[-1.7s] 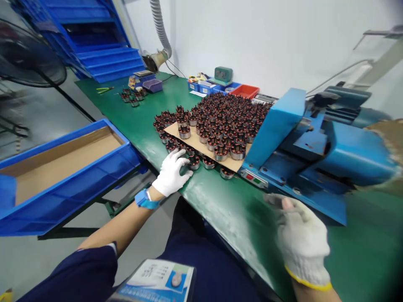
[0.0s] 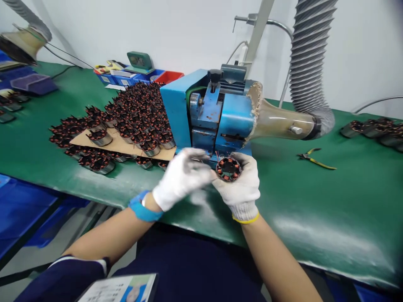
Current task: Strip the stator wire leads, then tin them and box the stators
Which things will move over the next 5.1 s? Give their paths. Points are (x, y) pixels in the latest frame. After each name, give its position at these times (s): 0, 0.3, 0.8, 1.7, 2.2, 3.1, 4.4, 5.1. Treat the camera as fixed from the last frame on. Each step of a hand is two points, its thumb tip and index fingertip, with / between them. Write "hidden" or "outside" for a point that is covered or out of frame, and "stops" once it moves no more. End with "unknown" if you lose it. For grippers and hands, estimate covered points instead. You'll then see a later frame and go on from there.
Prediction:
copper-wound stator: (228, 169) (231, 157) (232, 144) (234, 151) (223, 163) (215, 165) (222, 158) (220, 173)
left hand: (213, 170)/(204, 152) (239, 172)/(229, 150) (240, 155)/(228, 144) (244, 163)/(231, 146) (232, 179)/(226, 149) (224, 172)/(218, 152) (229, 169)/(222, 150) (230, 184)/(224, 159)
right hand: (211, 172)/(233, 155) (219, 165)/(241, 143) (220, 149)/(237, 137) (220, 155)/(240, 141) (214, 175)/(233, 145) unknown

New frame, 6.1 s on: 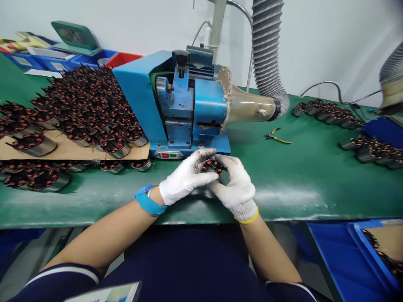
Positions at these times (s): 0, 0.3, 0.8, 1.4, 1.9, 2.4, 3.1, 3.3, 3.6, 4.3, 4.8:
copper-wound stator: (212, 168) (211, 170) (214, 174) (224, 173) (220, 176) (211, 167) (210, 179) (207, 177) (210, 181) (204, 174) (204, 167)
left hand: (217, 176)/(216, 151) (212, 169)/(211, 148) (207, 164)/(212, 146) (216, 175)/(222, 168) (213, 176)/(220, 171) (221, 180)/(215, 152) (219, 186)/(216, 164) (216, 187)/(215, 163) (217, 189)/(215, 168) (216, 179)/(204, 160) (210, 173)/(203, 149)
right hand: (209, 180)/(214, 156) (204, 182)/(213, 158) (204, 189)/(219, 160) (208, 187)/(234, 160) (205, 188)/(225, 163) (212, 190)/(224, 157) (238, 164)/(235, 172) (248, 167)/(238, 160) (219, 181)/(222, 178) (227, 165)/(221, 162) (211, 152)/(207, 149)

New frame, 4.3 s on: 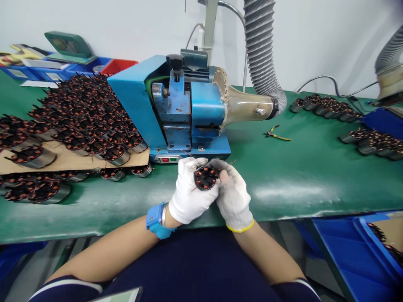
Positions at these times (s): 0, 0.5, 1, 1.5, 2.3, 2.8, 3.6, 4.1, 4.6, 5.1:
copper-wound stator: (205, 177) (205, 170) (201, 151) (203, 158) (199, 165) (201, 149) (179, 175) (32, 250) outside outside
copper-wound stator: (54, 191) (54, 191) (54, 191) (54, 191) (54, 191) (54, 191) (54, 191) (54, 191) (54, 191) (109, 210)
left hand: (218, 182)/(205, 163) (212, 176)/(203, 152) (207, 155)/(195, 137) (209, 163)/(198, 143) (206, 166)/(195, 151) (206, 150)/(196, 137) (197, 177)/(186, 163) (82, 240)/(69, 217) (24, 205)/outside (114, 217)/(103, 211)
right hand: (228, 167)/(222, 164) (211, 154)/(207, 152) (203, 132)/(201, 135) (207, 138)/(203, 140) (205, 144)/(201, 145) (204, 131)/(203, 133) (206, 150)/(195, 155) unknown

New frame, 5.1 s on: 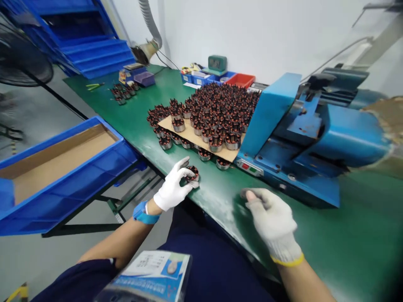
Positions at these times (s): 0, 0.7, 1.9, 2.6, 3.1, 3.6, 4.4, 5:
copper-wound stator: (192, 175) (240, 187) (281, 182) (314, 163) (319, 164) (310, 170) (286, 176) (290, 168)
left hand: (195, 182)/(192, 174) (249, 201)/(241, 176) (294, 200)/(285, 167) (324, 181)/(315, 161) (341, 181)/(318, 161) (329, 190)/(314, 162) (308, 192)/(300, 167) (297, 189)/(307, 164)
right hand: (247, 193)/(244, 193) (239, 208)/(245, 175) (322, 181)/(313, 182) (319, 168)/(314, 168) (336, 165)/(318, 169) (314, 174)/(319, 166) (348, 187)/(341, 189) (311, 189)/(313, 170)

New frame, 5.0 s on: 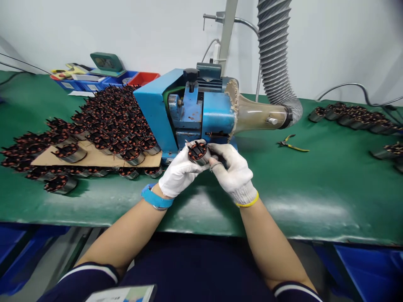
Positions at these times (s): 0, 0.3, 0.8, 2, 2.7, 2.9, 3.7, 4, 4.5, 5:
copper-wound stator: (198, 152) (196, 156) (205, 167) (212, 156) (204, 168) (207, 165) (214, 164) (214, 155) (210, 153) (210, 165)
left hand: (203, 168)/(205, 144) (210, 167)/(197, 146) (210, 173)/(205, 156) (218, 159)/(211, 148) (207, 157)/(207, 156) (219, 169)/(204, 151) (215, 169)/(214, 149) (214, 164)/(214, 141) (216, 161)/(211, 140) (219, 174)/(209, 152)
right hand: (212, 162)/(208, 148) (241, 145)/(236, 141) (250, 140)/(242, 140) (219, 136)/(218, 140) (233, 145)/(230, 159) (238, 144)/(229, 150) (218, 148)/(216, 147) (219, 139)/(217, 140) (215, 136)/(212, 139) (214, 163)/(216, 152)

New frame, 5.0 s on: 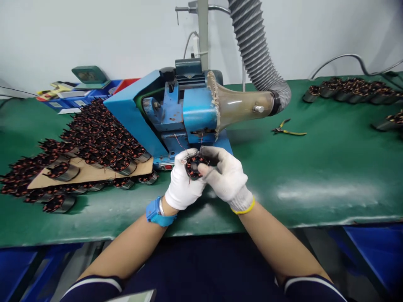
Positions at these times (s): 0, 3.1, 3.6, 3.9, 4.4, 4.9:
copper-wound stator: (196, 166) (170, 169) (67, 242) outside hidden hidden
copper-wound stator: (60, 203) (60, 203) (60, 203) (60, 203) (66, 211) (159, 170)
left hand: (209, 172)/(195, 152) (180, 171)/(182, 166) (92, 236)/(80, 224) (15, 224)/outside (83, 207)/(68, 207) (175, 172)/(153, 147)
right hand: (200, 163)/(202, 151) (202, 154)/(188, 159) unknown

